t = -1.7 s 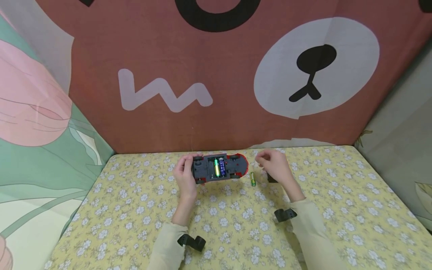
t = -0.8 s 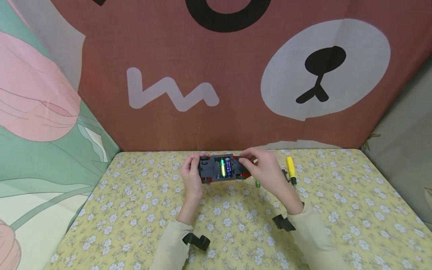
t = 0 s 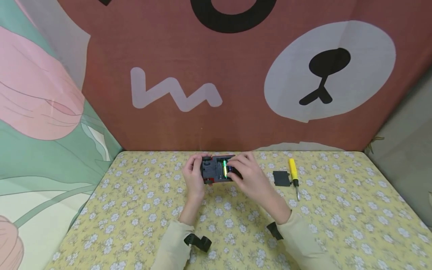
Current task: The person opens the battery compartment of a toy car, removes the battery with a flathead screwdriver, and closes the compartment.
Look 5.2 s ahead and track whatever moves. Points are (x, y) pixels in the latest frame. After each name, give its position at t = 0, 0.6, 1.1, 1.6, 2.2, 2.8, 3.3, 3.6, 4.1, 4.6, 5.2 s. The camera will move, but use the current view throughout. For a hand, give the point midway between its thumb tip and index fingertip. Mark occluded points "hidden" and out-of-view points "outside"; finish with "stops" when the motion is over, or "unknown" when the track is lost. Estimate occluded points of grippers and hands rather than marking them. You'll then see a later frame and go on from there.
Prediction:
green battery: (225, 169) (224, 168) (224, 169) (224, 170) (224, 173) (224, 174) (231, 172) (237, 168) (248, 164) (257, 158) (264, 154)
right hand: (228, 171) (226, 173) (225, 173) (225, 173) (222, 178) (223, 176) (230, 169) (239, 162) (251, 154) (262, 148) (266, 145)

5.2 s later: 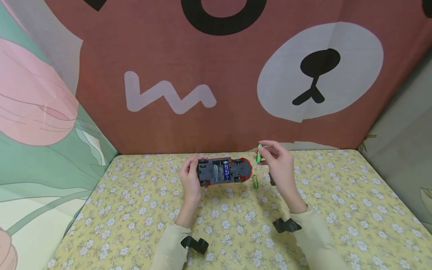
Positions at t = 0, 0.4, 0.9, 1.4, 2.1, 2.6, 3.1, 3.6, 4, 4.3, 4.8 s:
green battery: (259, 154) (261, 154) (263, 154) (265, 154) (264, 159) (264, 164) (263, 167) (261, 176) (261, 179) stops
right hand: (261, 145) (264, 145) (264, 147) (266, 148) (266, 154) (265, 158) (264, 161) (262, 169) (261, 175) stops

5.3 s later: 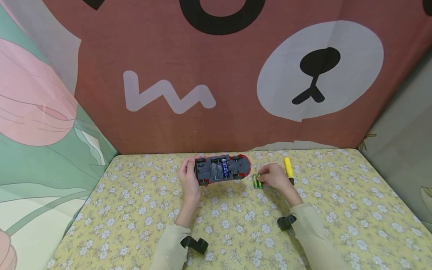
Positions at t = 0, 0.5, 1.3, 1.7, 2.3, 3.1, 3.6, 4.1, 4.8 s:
red and black toy car: (223, 169) (223, 169) (223, 169) (224, 169) (225, 170) (228, 172) (228, 172) (228, 174) (229, 176)
blue battery: (225, 168) (225, 168) (225, 168) (226, 169) (227, 170) (231, 172) (232, 172) (232, 174) (233, 177)
left hand: (198, 158) (199, 159) (199, 159) (199, 159) (200, 159) (205, 160) stops
right hand: (260, 178) (260, 178) (264, 166) (265, 156) (255, 156) (240, 164) (235, 167) stops

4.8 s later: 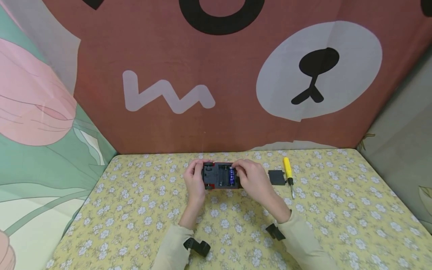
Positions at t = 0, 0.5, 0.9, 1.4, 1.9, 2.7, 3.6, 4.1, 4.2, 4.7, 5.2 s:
blue battery: (232, 176) (233, 177) (232, 176) (233, 173) (239, 166) (246, 163) (252, 159) (253, 159) (254, 158) (259, 157) (262, 157)
right hand: (236, 168) (237, 168) (234, 172) (234, 166) (240, 160) (246, 157) (253, 152) (255, 151) (256, 151) (260, 149) (264, 149)

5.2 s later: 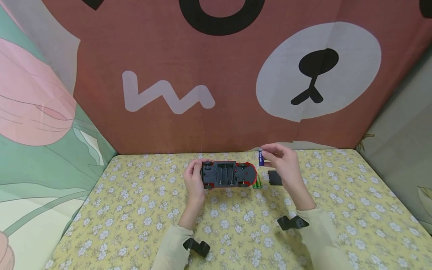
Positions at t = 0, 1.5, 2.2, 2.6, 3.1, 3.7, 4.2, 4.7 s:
blue battery: (261, 157) (264, 168) (263, 174) (263, 179) stops
right hand: (263, 150) (266, 160) (264, 168) (265, 174) (264, 176) stops

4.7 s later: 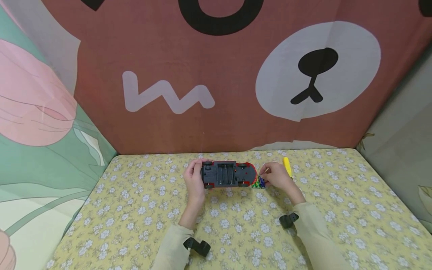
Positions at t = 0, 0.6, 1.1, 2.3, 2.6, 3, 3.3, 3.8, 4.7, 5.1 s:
black battery cover: (276, 180) (276, 180) (276, 180) (275, 177) (275, 176) (274, 171) (274, 165) (269, 158) (244, 164) (236, 170)
right hand: (263, 177) (263, 175) (275, 168) (275, 174) (275, 172) (275, 168) (275, 158) (273, 149) (246, 159) (237, 165)

